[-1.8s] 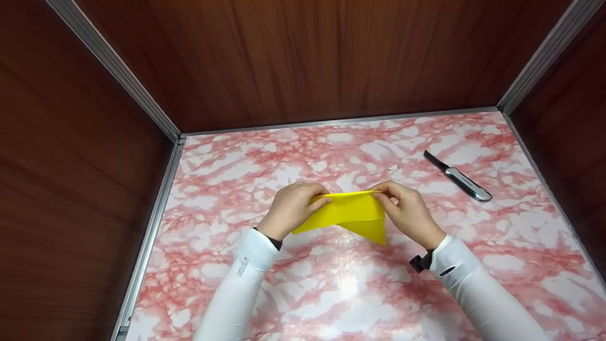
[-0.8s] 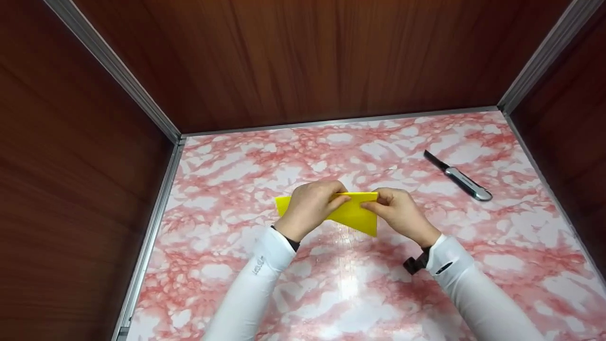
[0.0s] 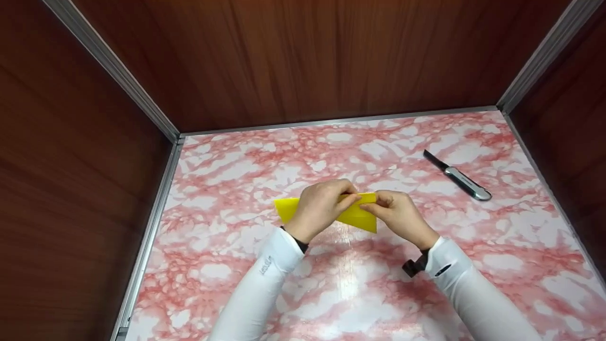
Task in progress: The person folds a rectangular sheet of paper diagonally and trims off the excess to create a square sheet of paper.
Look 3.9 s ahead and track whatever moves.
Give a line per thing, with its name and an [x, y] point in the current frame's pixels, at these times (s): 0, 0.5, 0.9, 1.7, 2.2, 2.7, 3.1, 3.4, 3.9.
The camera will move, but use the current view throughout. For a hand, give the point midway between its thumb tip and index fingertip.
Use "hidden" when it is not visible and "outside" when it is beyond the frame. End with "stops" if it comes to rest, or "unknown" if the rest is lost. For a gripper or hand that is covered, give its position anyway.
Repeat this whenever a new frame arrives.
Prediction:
yellow sheet of paper: [341, 212] [340, 211] [339, 215] [343, 213] [343, 212] [347, 210] [350, 210] [355, 207] [357, 209]
left hand: [363, 195] [355, 196] [356, 199] [349, 207] [343, 207] [337, 208] [331, 207] [327, 206] [323, 205]
right hand: [367, 204] [367, 196] [367, 200] [369, 200] [371, 199] [379, 196] [386, 195] [391, 194] [398, 194]

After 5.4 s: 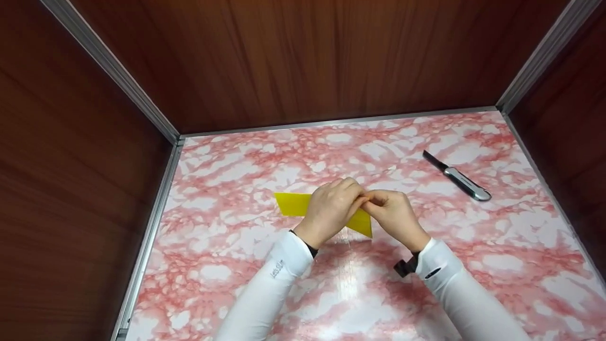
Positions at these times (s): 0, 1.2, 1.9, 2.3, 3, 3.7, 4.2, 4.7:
yellow sheet of paper: [331, 208] [330, 211] [340, 213] [342, 210] [352, 204] [358, 203] [356, 205] [361, 201]
left hand: [370, 194] [357, 192] [357, 197] [351, 196] [329, 193] [309, 193] [325, 193] [318, 192]
right hand: [362, 198] [363, 197] [367, 199] [373, 196] [390, 192] [400, 191] [395, 191] [402, 188]

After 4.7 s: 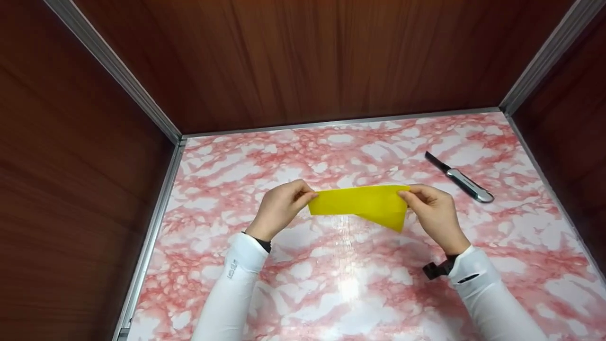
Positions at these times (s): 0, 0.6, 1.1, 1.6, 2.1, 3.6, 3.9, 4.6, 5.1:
yellow sheet of paper: [363, 203] [355, 210] [356, 222] [356, 231] [358, 232] [353, 217] stops
left hand: [320, 193] [312, 180] [312, 196] [313, 210] [327, 213] [354, 228] [353, 226] [351, 232] [348, 232]
right hand: [404, 189] [397, 201] [387, 204] [382, 208] [382, 211] [372, 241] [368, 245] [370, 240] [434, 188]

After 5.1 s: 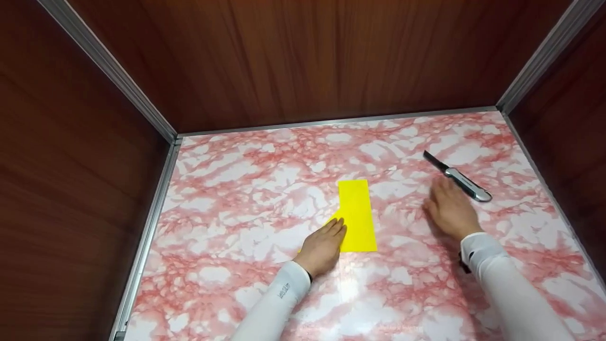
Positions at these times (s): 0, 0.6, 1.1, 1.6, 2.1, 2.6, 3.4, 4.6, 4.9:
silver and black utility knife: [457, 177] [454, 177] [430, 194] [416, 216] [416, 217] [417, 213] [402, 228] [399, 234] [401, 235]
right hand: [433, 187] [453, 184] [434, 202] [423, 224] [424, 217] [425, 216] [407, 228] [402, 233] [403, 233]

